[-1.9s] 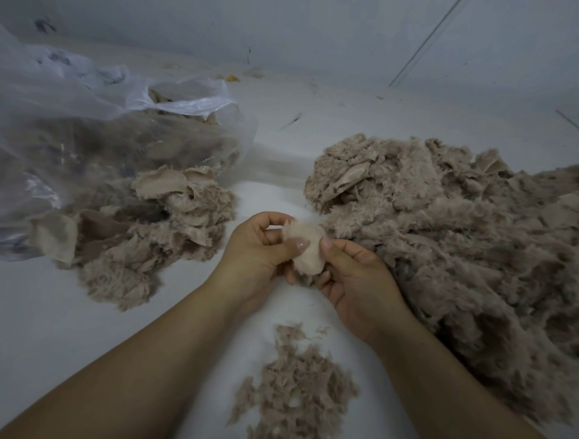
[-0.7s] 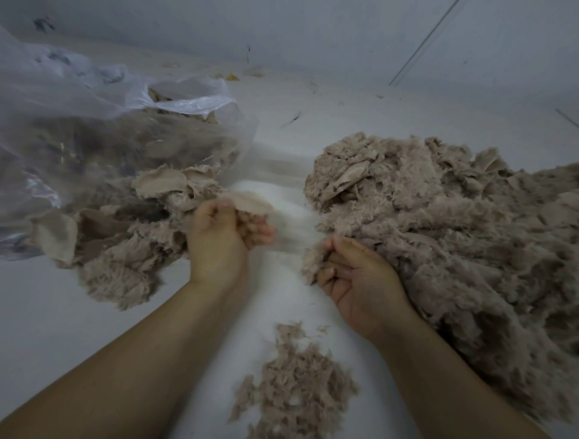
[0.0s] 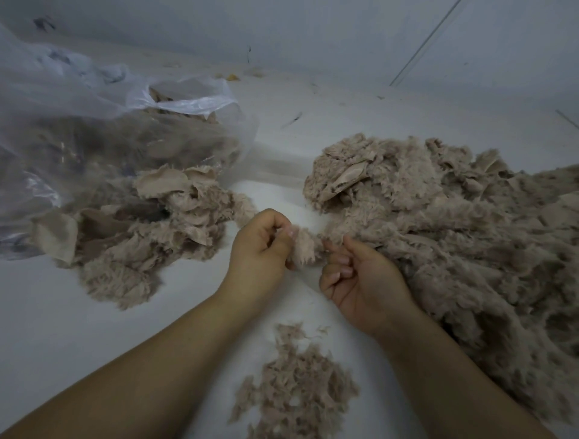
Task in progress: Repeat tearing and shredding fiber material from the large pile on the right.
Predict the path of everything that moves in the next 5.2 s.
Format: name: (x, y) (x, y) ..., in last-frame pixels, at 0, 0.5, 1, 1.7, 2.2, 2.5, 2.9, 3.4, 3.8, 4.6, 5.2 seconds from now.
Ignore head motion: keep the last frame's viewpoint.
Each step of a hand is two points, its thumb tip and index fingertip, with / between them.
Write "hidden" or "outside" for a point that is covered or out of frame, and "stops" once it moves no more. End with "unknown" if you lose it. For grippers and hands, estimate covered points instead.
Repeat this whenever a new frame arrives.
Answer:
beige fiber scrap: (305, 247) (308, 254) (312, 262) (320, 255) (195, 177) stops
beige fiber scrap: hidden hidden hidden hidden hidden hidden hidden (321, 243) (320, 238) (304, 247) (311, 239)
left hand: (288, 228)/(288, 241) (322, 251)/(322, 252) (308, 235)/(311, 237) (324, 256)/(292, 270) (261, 206)/(261, 204) (322, 260)/(345, 254) (325, 245)/(339, 241) (321, 244)/(331, 236) (310, 232)/(314, 241) (307, 231)/(300, 237) (308, 210)/(301, 233)
right hand: (339, 235)/(326, 242) (326, 236)/(318, 247) (321, 242)/(310, 250) (329, 235)/(311, 244) (339, 234)/(334, 243) (352, 228)/(335, 235) (355, 226)/(329, 217) (352, 229)/(324, 223) (346, 227)/(344, 240) (313, 246)/(306, 241) (320, 236)/(325, 251)

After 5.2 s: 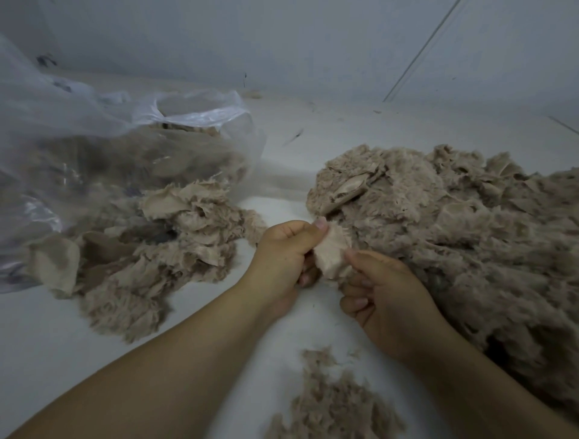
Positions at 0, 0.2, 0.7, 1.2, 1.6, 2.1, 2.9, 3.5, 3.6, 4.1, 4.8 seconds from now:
beige fiber scrap: (332, 252) (337, 256) (356, 246) (356, 249) (347, 251) (350, 247) (337, 236) (211, 208) stops
beige fiber scrap: hidden hidden hidden hidden hidden hidden hidden hidden (337, 253) (337, 255) (330, 236)
left hand: (326, 221)/(321, 246) (332, 225)/(324, 255) (353, 273)/(331, 274) (346, 279)/(329, 282) (330, 274)/(335, 276) (345, 319)/(339, 319) (335, 239)/(329, 270) (311, 226)/(307, 222) (337, 260)/(333, 244) (320, 236)/(322, 244) (316, 220)/(315, 252)
right hand: (342, 248)/(350, 264) (342, 249)/(346, 264) (362, 234)/(360, 256) (358, 237)/(336, 250) (351, 240)/(344, 259) (351, 243)/(337, 271) (346, 250)/(336, 261) (361, 243)/(362, 260) (357, 245)/(357, 255) (358, 248)/(369, 259) (352, 250)/(357, 256)

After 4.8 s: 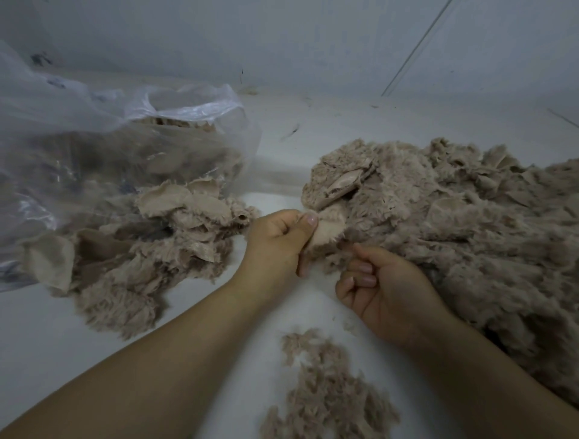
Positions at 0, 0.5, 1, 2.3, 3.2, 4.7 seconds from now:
beige fiber scrap: (326, 230) (333, 258) (331, 256) (253, 189) stops
beige fiber scrap: hidden hidden hidden (346, 251) (341, 251) (350, 279)
left hand: (312, 215)/(311, 247) (341, 252)/(330, 262) (336, 252)/(333, 261) (333, 245)/(332, 252) (338, 261)/(332, 256) (338, 278)/(336, 291)
right hand: (348, 244)/(353, 249) (345, 234)/(318, 243) (344, 241)/(319, 245) (354, 232)/(330, 233) (351, 234)/(350, 247) (343, 240)/(318, 257)

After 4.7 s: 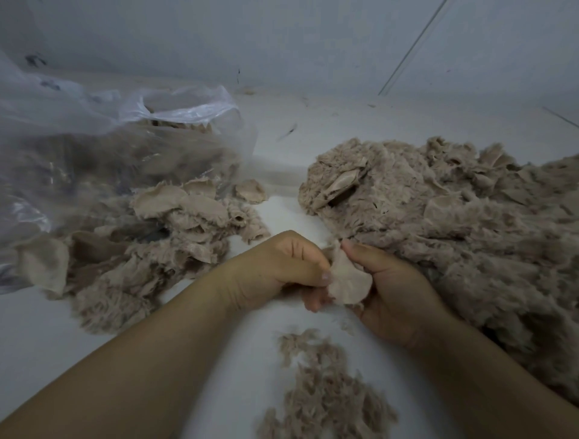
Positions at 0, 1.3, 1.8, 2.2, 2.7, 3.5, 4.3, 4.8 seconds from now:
beige fiber scrap: (347, 279) (346, 279) (248, 206) (248, 206) (248, 206) (248, 206) (248, 206) hidden
beige fiber scrap: hidden hidden hidden (328, 252) (319, 231) (327, 258) (312, 224) (250, 206)
left hand: (335, 278)/(333, 291) (343, 257)/(324, 276) (330, 249)/(321, 241) (315, 237)/(319, 248) (297, 221)/(306, 235) (329, 232)/(330, 249) (299, 208)/(309, 230) (341, 267)/(347, 260)
right hand: (340, 240)/(316, 257) (341, 235)/(307, 261) (369, 223)/(364, 252) (354, 233)/(340, 242) (356, 233)/(363, 251) (359, 223)/(340, 246) (339, 247)/(344, 259) (350, 244)/(350, 246)

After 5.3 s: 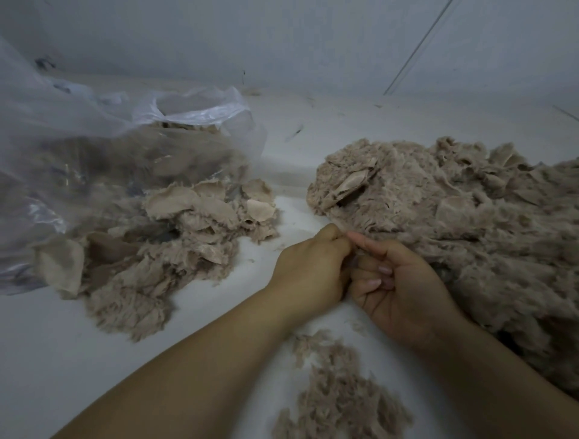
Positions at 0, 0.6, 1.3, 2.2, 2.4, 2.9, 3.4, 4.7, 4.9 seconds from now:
beige fiber scrap: hidden (341, 256) (335, 232) (346, 238) (350, 234) (344, 247) (347, 260) (340, 271) (341, 265)
left hand: (349, 264)/(353, 251) (323, 243)/(329, 250) (318, 220)/(316, 240) (338, 238)/(331, 237) (333, 241)/(345, 235) (336, 220)/(322, 243) (344, 303)/(322, 314) (355, 245)/(336, 271) (340, 243)/(334, 268)
right hand: (363, 242)/(345, 234) (364, 240)/(356, 241) (364, 242)/(382, 256) (351, 246)/(362, 248) (370, 219)/(357, 250) (350, 248)/(354, 246) (353, 246)/(348, 250) (342, 248)/(316, 259) (354, 244)/(343, 252)

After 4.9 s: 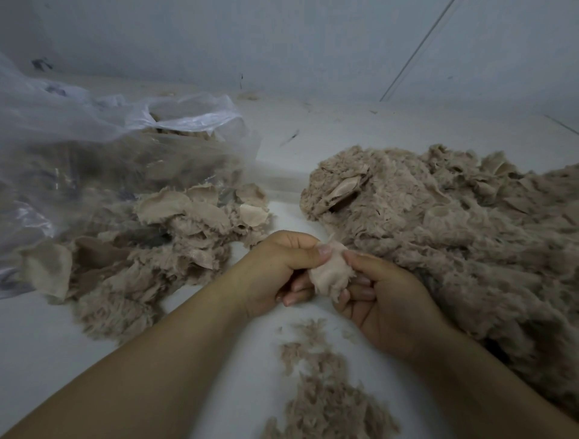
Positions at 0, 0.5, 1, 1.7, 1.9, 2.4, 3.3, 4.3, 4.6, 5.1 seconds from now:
beige fiber scrap: (332, 272) (319, 244) (322, 252) (245, 202) stops
beige fiber scrap: hidden hidden hidden hidden hidden (306, 232) (323, 250) (223, 202) stops
left hand: (331, 250)/(325, 275) (313, 227)/(316, 250) (318, 228)/(315, 253) (336, 278)/(346, 269) (318, 258)/(327, 257) (291, 217)/(293, 241) (314, 229)/(306, 247) (332, 267)/(349, 255) (326, 253)/(336, 245) (316, 248)/(327, 238)
right hand: (345, 251)/(334, 259) (330, 275)/(323, 269) (334, 265)/(341, 270) (324, 268)/(334, 287) (334, 271)/(316, 260) (352, 246)/(337, 249) (334, 257)/(339, 260) (344, 257)/(338, 255) (352, 246)/(344, 225) (351, 243)/(335, 229)

